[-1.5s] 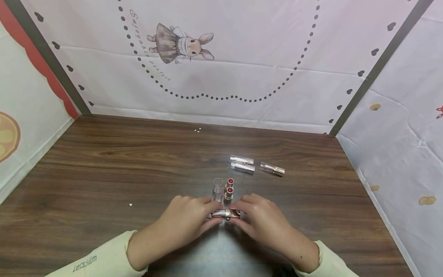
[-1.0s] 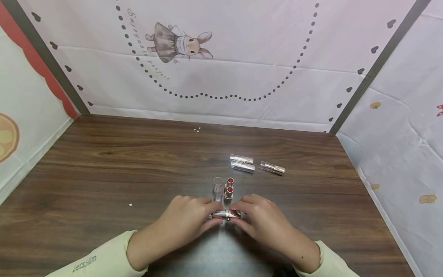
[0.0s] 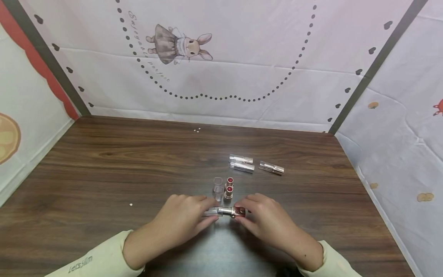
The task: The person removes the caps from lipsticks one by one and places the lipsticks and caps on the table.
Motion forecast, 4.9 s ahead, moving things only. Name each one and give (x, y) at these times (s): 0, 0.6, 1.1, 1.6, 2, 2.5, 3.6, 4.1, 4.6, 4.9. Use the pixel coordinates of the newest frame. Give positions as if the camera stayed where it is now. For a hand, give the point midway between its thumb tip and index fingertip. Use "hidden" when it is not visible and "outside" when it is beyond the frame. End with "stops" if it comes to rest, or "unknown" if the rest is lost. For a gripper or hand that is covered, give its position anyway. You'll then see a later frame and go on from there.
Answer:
right hand: (226, 214) (227, 211) (226, 209) (224, 211) (224, 211) (224, 211) (258, 170) stops

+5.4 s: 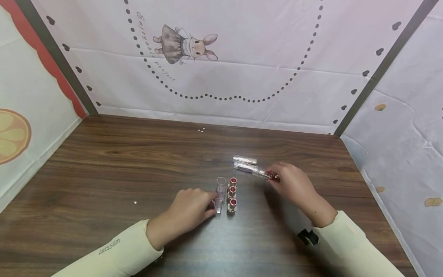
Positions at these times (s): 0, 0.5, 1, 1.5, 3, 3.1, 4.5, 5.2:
red lipstick in metallic tube: (269, 175) (258, 188) (249, 196) (240, 201) (235, 207) stops
clear lipstick cap: (258, 172) (248, 185) (237, 193) (227, 199) (222, 206) stops
left hand: (208, 208) (206, 207) (206, 203) (214, 199) (217, 207) stops
right hand: (258, 177) (247, 189) (238, 198) (229, 203) (224, 209) (225, 208) (226, 208) (228, 207)

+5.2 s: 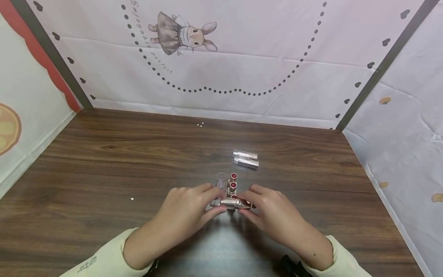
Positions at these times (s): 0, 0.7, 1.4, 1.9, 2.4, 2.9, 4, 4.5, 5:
red lipstick in metallic tube: (237, 204) (238, 205) (238, 205) (240, 205) (241, 206) (241, 206) (242, 209) (242, 211) (238, 215)
clear lipstick cap: (222, 203) (222, 204) (221, 203) (220, 203) (220, 204) (220, 204) (218, 210) (217, 212) (217, 214)
left hand: (216, 203) (217, 202) (216, 201) (217, 202) (217, 202) (217, 203) (210, 209) (208, 211) (206, 215)
right hand: (229, 205) (229, 208) (228, 209) (230, 209) (231, 209) (230, 209) (232, 212) (232, 214) (229, 218)

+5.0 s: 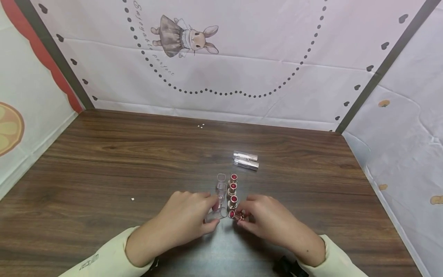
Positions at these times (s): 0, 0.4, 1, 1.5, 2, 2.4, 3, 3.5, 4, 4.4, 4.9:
red lipstick in metallic tube: (251, 165) (251, 165) (251, 165) (251, 165) (251, 165) (251, 165) (249, 164) (248, 168) (249, 172) (255, 175) (254, 182)
clear lipstick cap: (241, 162) (241, 162) (241, 162) (241, 162) (241, 162) (241, 162) (240, 163) (239, 166) (241, 169) (245, 171) (241, 176)
left hand: (207, 215) (205, 217) (204, 216) (204, 216) (205, 216) (204, 218) (203, 220) (203, 221) (202, 219) (205, 211) (210, 200)
right hand: (229, 219) (226, 220) (228, 221) (226, 221) (229, 223) (236, 208) (240, 167) (241, 169) (241, 172) (246, 175) (243, 184)

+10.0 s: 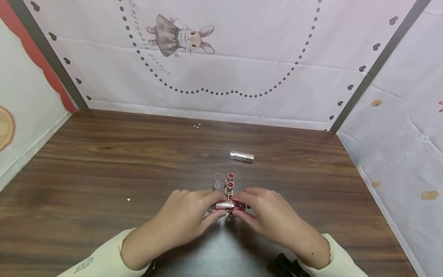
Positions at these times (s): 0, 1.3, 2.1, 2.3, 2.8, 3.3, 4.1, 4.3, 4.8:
red lipstick in metallic tube: (233, 205) (232, 206) (233, 204) (233, 205) (236, 205) (237, 206) (238, 208) (237, 214) (234, 227)
clear lipstick cap: (219, 206) (219, 207) (218, 206) (219, 205) (218, 206) (218, 206) (211, 208) (209, 213) (211, 226)
left hand: (218, 206) (218, 206) (216, 205) (216, 205) (214, 206) (213, 205) (205, 207) (204, 211) (205, 224)
right hand: (223, 206) (223, 207) (224, 206) (225, 206) (228, 206) (228, 207) (228, 211) (227, 215) (224, 229)

